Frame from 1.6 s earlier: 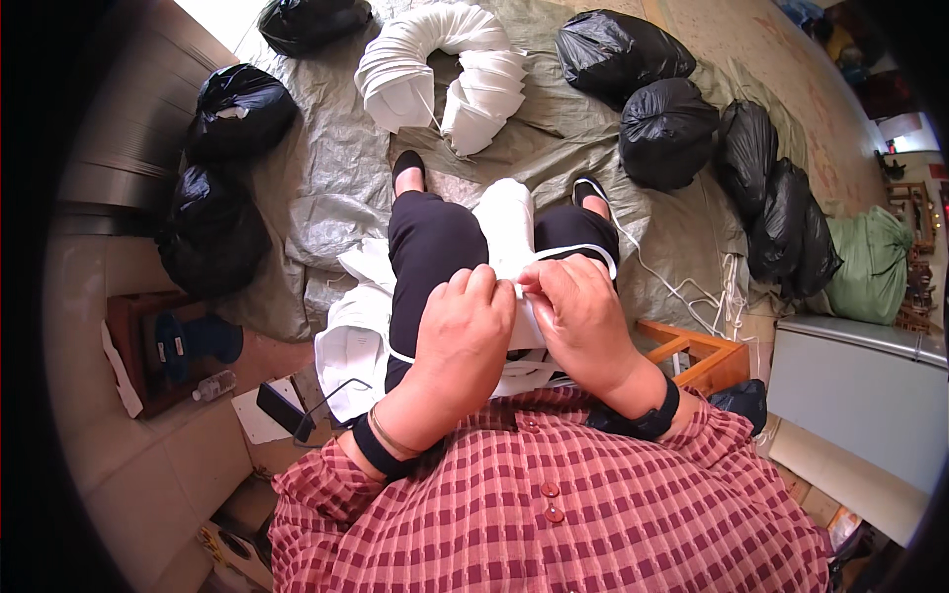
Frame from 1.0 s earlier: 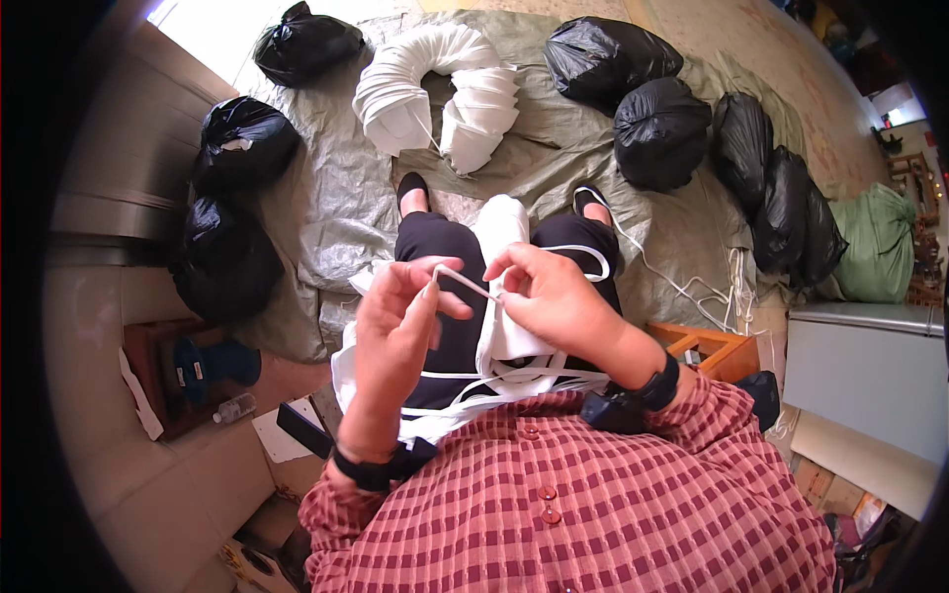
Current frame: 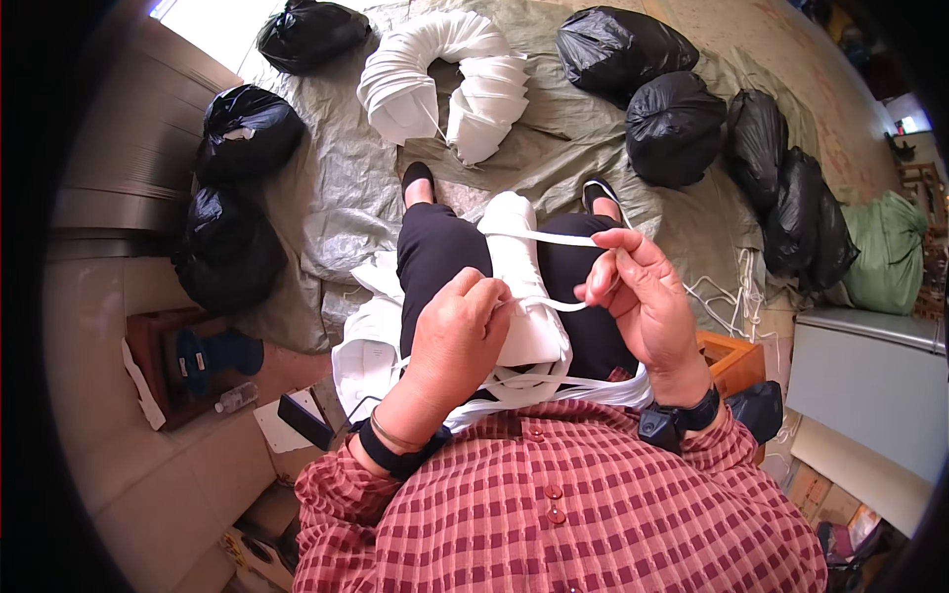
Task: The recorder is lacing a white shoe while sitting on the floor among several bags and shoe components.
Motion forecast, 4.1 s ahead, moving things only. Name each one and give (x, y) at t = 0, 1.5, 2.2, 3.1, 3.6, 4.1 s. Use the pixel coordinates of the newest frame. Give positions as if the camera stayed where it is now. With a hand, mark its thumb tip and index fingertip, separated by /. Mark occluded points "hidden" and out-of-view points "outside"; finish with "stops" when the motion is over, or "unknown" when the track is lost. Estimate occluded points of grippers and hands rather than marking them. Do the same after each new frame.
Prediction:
white shoelace: (537, 302) (532, 304) (532, 298) (517, 303) stops
left hand: (505, 307)/(500, 297) (484, 335)/(472, 337) (455, 341)/(461, 325) (459, 305)/(476, 299) (450, 309)/(454, 293) (318, 310)/(326, 295)
right hand: (626, 249)/(598, 235) (630, 191)/(607, 185) (663, 168)/(664, 150) (528, 324)/(535, 278) (561, 250)/(535, 256) (687, 270)/(682, 267)

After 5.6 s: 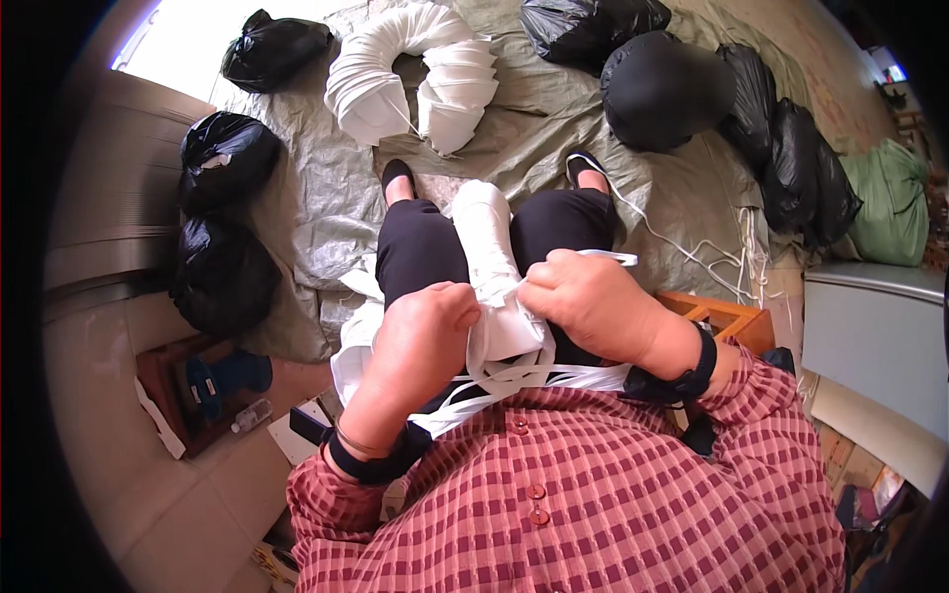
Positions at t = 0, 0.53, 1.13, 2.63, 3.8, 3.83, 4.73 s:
white shoelace: (500, 295) (499, 292) (499, 311) (431, 412) (526, 399) (526, 399) (506, 335)
left hand: (467, 313)/(465, 312) (458, 325)/(458, 313) (501, 340)/(504, 336) (136, 497)/(126, 489) (520, 379)/(535, 346) (520, 378)/(534, 345) (557, 421)/(577, 403)
right hand: (545, 301)/(535, 294) (552, 300)/(545, 278) (543, 369)/(538, 364) (508, 383)/(485, 371) (515, 294)/(519, 281) (514, 294)/(515, 280) (533, 343)/(503, 319)

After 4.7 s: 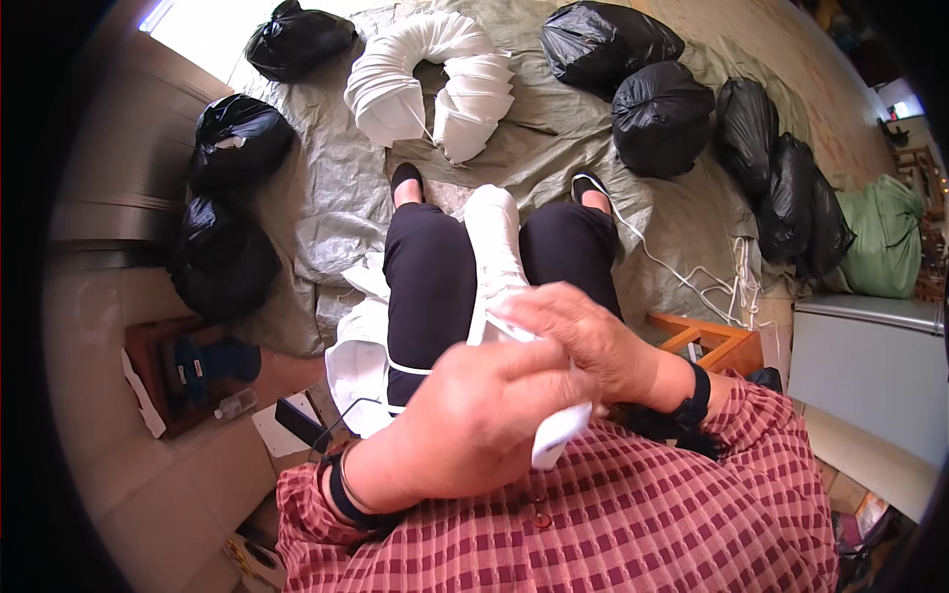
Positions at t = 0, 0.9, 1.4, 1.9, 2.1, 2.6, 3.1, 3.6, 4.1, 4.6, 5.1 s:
white shoelace: (516, 329) (505, 306) (506, 309) (505, 312) (505, 310) (504, 313) (513, 311) (506, 303) (513, 302) (481, 311) (497, 310)
left hand: (562, 413)/(584, 394) (246, 323)/(253, 336) (455, 353)/(465, 327) (460, 322)/(460, 325) (465, 316)/(460, 326) (469, 318)/(457, 322) (489, 323)/(473, 322) (476, 333)/(469, 315) (480, 350)/(489, 319) (470, 356)/(464, 355) (517, 340)/(513, 324)
right hand: (538, 343)/(512, 316) (750, 250)/(741, 243) (582, 314)/(574, 306) (563, 317)/(546, 306) (569, 320)/(552, 309) (551, 323)/(547, 315) (558, 322)/(545, 311) (547, 335)/(549, 299) (555, 326)/(547, 299) (510, 354)/(503, 351) (528, 327)/(530, 287)

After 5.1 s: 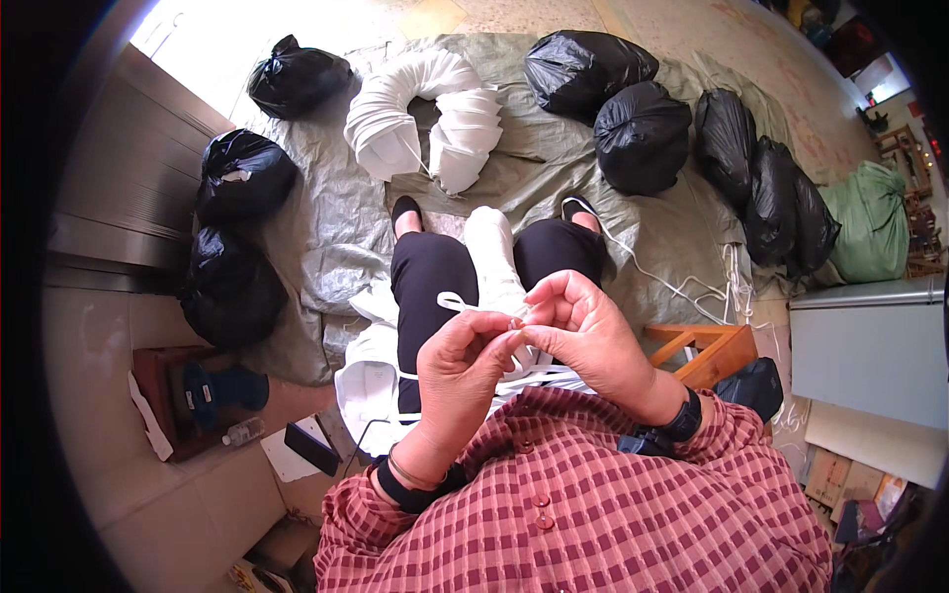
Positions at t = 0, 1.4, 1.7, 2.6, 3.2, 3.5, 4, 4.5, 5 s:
white shoelace: (497, 313) (511, 372) (510, 370) (511, 356) (513, 357) (491, 361) (503, 357) (509, 349) (546, 292)
left hand: (517, 338)/(512, 325) (497, 336)/(496, 327) (498, 325)/(494, 331) (509, 405)/(521, 390) (515, 409)/(517, 397) (466, 412)/(474, 401) (485, 407)/(492, 394) (575, 429)/(582, 407) (571, 357)/(560, 325)
right hand: (526, 327)/(525, 292) (537, 412)/(532, 402) (542, 423)/(536, 414) (517, 317)/(516, 302) (525, 317)/(534, 328) (520, 320)/(529, 330) (539, 344)/(532, 337) (540, 380)/(505, 342) (637, 229)/(586, 273)

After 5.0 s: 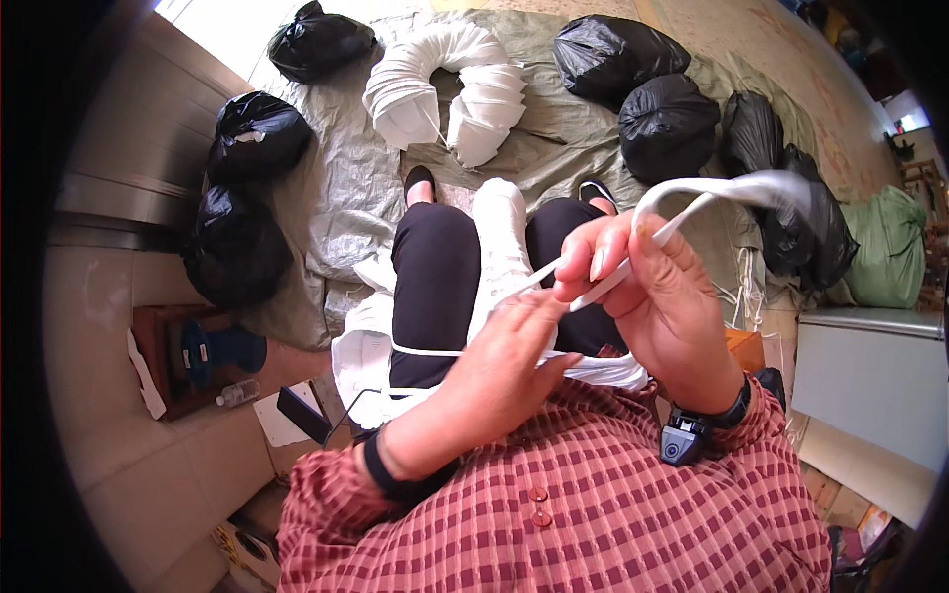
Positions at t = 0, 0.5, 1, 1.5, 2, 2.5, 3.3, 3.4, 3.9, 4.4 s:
white shoelace: (556, 274) (512, 299) (512, 308) (513, 309) (516, 309) (511, 300) (514, 314) (517, 326) (511, 320) (482, 387)
left hand: (575, 346)/(567, 311) (252, 288)/(261, 297) (457, 341)/(467, 327) (445, 336)/(462, 327) (477, 344)/(476, 335) (478, 335)/(475, 321) (508, 311)/(500, 322) (509, 309)/(498, 318) (474, 340)/(467, 347) outside/(426, 572)
right hand: (660, 216)/(602, 257) (715, 216)/(706, 209) (571, 316)/(564, 308) (558, 314)/(558, 306) (545, 330)/(549, 318) (550, 322)/(551, 298) (526, 311)/(515, 305) (520, 315)/(508, 309) (528, 346)/(532, 259) (529, 329)/(515, 266)

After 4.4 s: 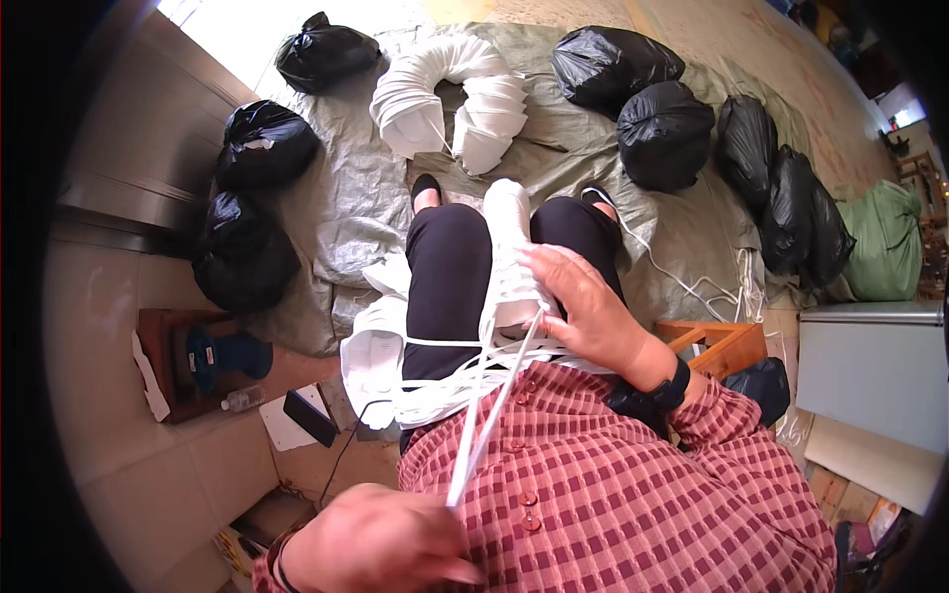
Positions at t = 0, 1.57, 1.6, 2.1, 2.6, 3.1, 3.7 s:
white shoe upper: (510, 267) (507, 261) (507, 262) (511, 256) stops
white shoelace: (497, 360) (523, 316) (530, 323) (546, 328) (515, 305) stops
left hand: (487, 581)/(441, 551) (594, 377)/(573, 366) (607, 387)/(586, 374) (550, 419)/(528, 374) (492, 346)/(514, 307) (484, 299)/(492, 270) (480, 291)/(485, 272)
right hand: (536, 320)/(522, 259) (543, 333)/(531, 315) (545, 334)/(534, 312) (617, 374)/(616, 359) (535, 314)/(533, 297) (543, 273)/(542, 262) (545, 273)/(543, 270)

